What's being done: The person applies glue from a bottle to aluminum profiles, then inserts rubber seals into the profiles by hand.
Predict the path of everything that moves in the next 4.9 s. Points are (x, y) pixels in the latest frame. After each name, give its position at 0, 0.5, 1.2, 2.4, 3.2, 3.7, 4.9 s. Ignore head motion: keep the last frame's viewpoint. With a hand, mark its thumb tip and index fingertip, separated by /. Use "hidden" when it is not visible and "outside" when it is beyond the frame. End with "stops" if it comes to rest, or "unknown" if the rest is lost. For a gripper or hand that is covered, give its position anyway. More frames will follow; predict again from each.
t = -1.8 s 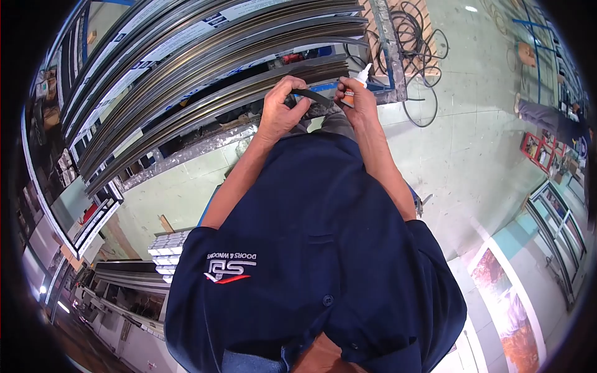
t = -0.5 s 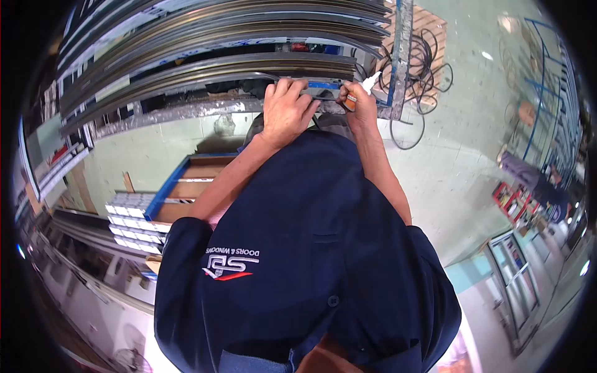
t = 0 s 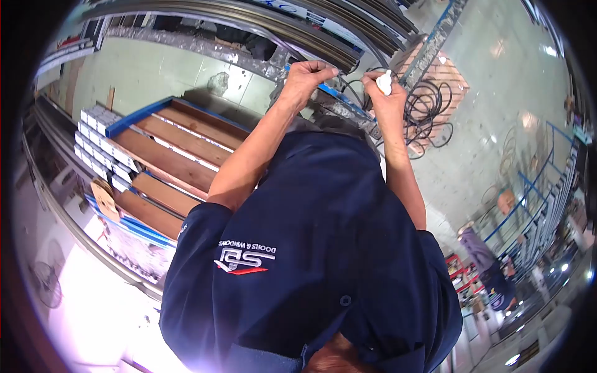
white glue bottle with orange label: (384, 84) (372, 73) (365, 56) (368, 51) (367, 56) stops
right hand: (365, 80)/(365, 79) (362, 81)/(368, 70) (359, 63)/(364, 49) (361, 56)/(363, 46) (360, 60)/(360, 51) stops

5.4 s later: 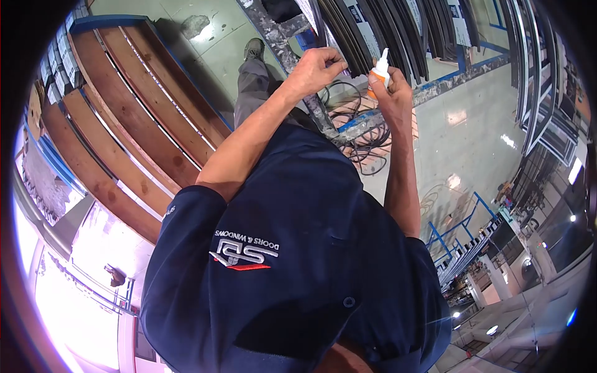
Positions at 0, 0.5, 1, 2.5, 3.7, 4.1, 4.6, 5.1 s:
white glue bottle with orange label: (379, 75) (378, 74) (379, 74) (377, 84) (384, 89) (384, 87) (383, 85) (382, 80)
black rubber seal strip: (323, 40) (322, 39) (322, 37) (327, 38) (329, 38) (329, 38) (329, 38) (331, 52)
left hand: (345, 65)/(340, 65) (344, 64)/(341, 64) (346, 61)/(342, 64) (352, 69)/(345, 64) (352, 68)/(347, 64) (352, 68)/(347, 63) (351, 68)/(347, 64) (319, 46)/(334, 36)
right hand: (370, 78)/(376, 69) (368, 78)/(376, 70) (370, 76)/(376, 69) (372, 89)/(380, 84) (379, 93)/(384, 87) (378, 92)/(384, 85) (378, 88)/(383, 81) (376, 81)/(381, 73)

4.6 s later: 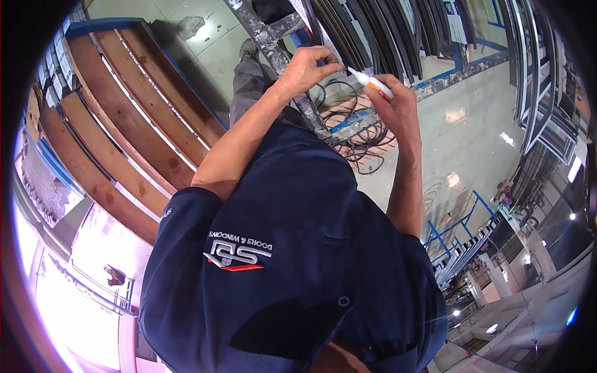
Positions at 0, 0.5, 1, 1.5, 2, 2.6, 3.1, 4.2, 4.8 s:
white glue bottle with orange label: (373, 85) (372, 79) (410, 101) (411, 16) outside outside outside outside outside
black rubber seal strip: (318, 38) (319, 53) (325, 51) outside outside outside outside outside outside
left hand: (341, 68)/(337, 64) (306, 47)/(322, 36) (309, 35)/(334, 34) outside outside outside outside outside outside
right hand: (367, 89)/(373, 81) (365, 81)/(371, 73) (414, 105)/(408, 95) (402, 16)/(409, 14) outside outside outside outside outside

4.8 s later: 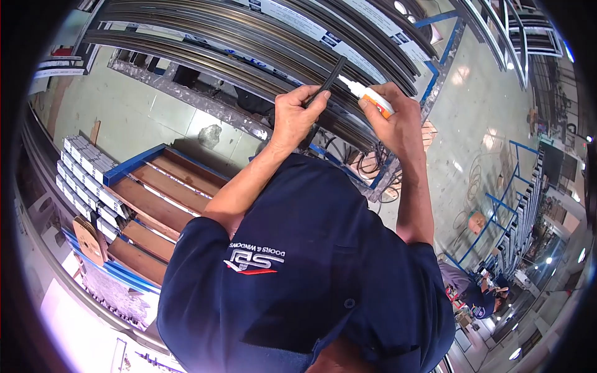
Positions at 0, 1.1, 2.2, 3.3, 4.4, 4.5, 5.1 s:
white glue bottle with orange label: (369, 98) (378, 90) (374, 101) (392, 162) (380, 154) (381, 155) (387, 172)
black rubber seal strip: (326, 83) (331, 87) (334, 87) (363, 140) (349, 137) (349, 137) (361, 151)
left hand: (327, 95)/(325, 91) (331, 99)/(327, 93) (330, 101)/(329, 93) (353, 146)/(358, 137) (304, 129)/(322, 119) (285, 119)/(305, 110) (340, 168)/(356, 157)
right hand: (363, 103)/(372, 93) (372, 92)/(378, 84) (367, 106)/(375, 94) (379, 159)/(378, 157) (366, 151)/(369, 154) (367, 151)/(369, 154) (378, 167)/(379, 159)

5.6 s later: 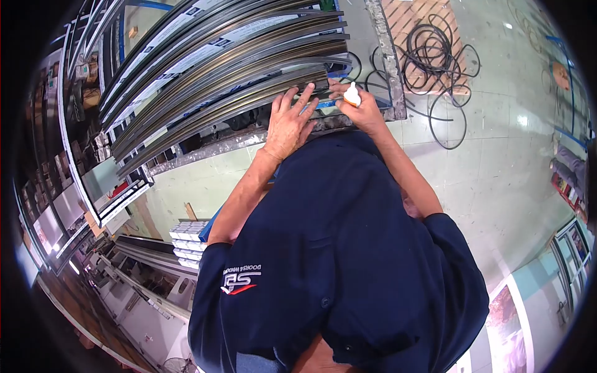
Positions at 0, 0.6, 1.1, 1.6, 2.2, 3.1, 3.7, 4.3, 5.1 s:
white glue bottle with orange label: (352, 96) (350, 98) (353, 99) (340, 104) (338, 105) (337, 107) (339, 105) stops
left hand: (313, 123)/(318, 101) (319, 124)/(322, 104) (318, 123)/(311, 116) (317, 123)/(311, 115) (312, 119)/(307, 112) (307, 124)/(304, 111) (313, 77)/(314, 64) (316, 64)/(315, 57) (317, 56)/(316, 50)

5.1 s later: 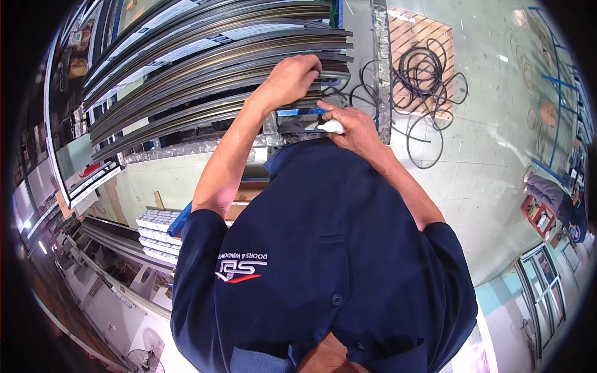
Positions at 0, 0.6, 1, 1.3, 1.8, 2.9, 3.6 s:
white glue bottle with orange label: (333, 127) (356, 88) (349, 86) (344, 85) (352, 84) (358, 86) (343, 85)
black rubber seal strip: (326, 74) (288, 37) (283, 35) stops
left hand: (318, 76)/(318, 69) (290, 45)/(296, 43) (283, 45)/(290, 40) (277, 44)/(285, 38) (276, 45)/(285, 38) (276, 45)/(285, 37) (271, 45)/(281, 37)
right hand: (332, 133)/(325, 118) (351, 95)/(359, 88) (345, 91)/(354, 87) (341, 89)/(350, 84) (349, 90)/(358, 86) (353, 90)/(363, 86) (339, 90)/(349, 86)

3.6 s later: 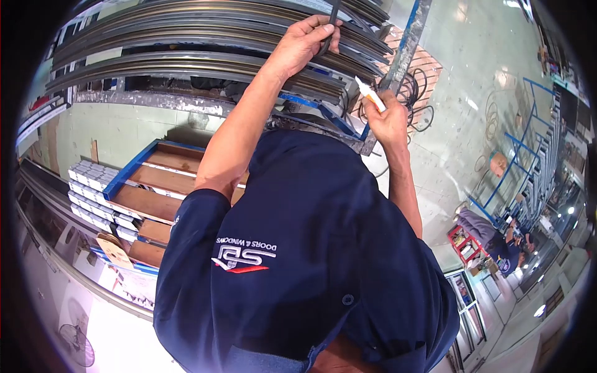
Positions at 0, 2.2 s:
white glue bottle with orange label: (370, 96) (384, 98)

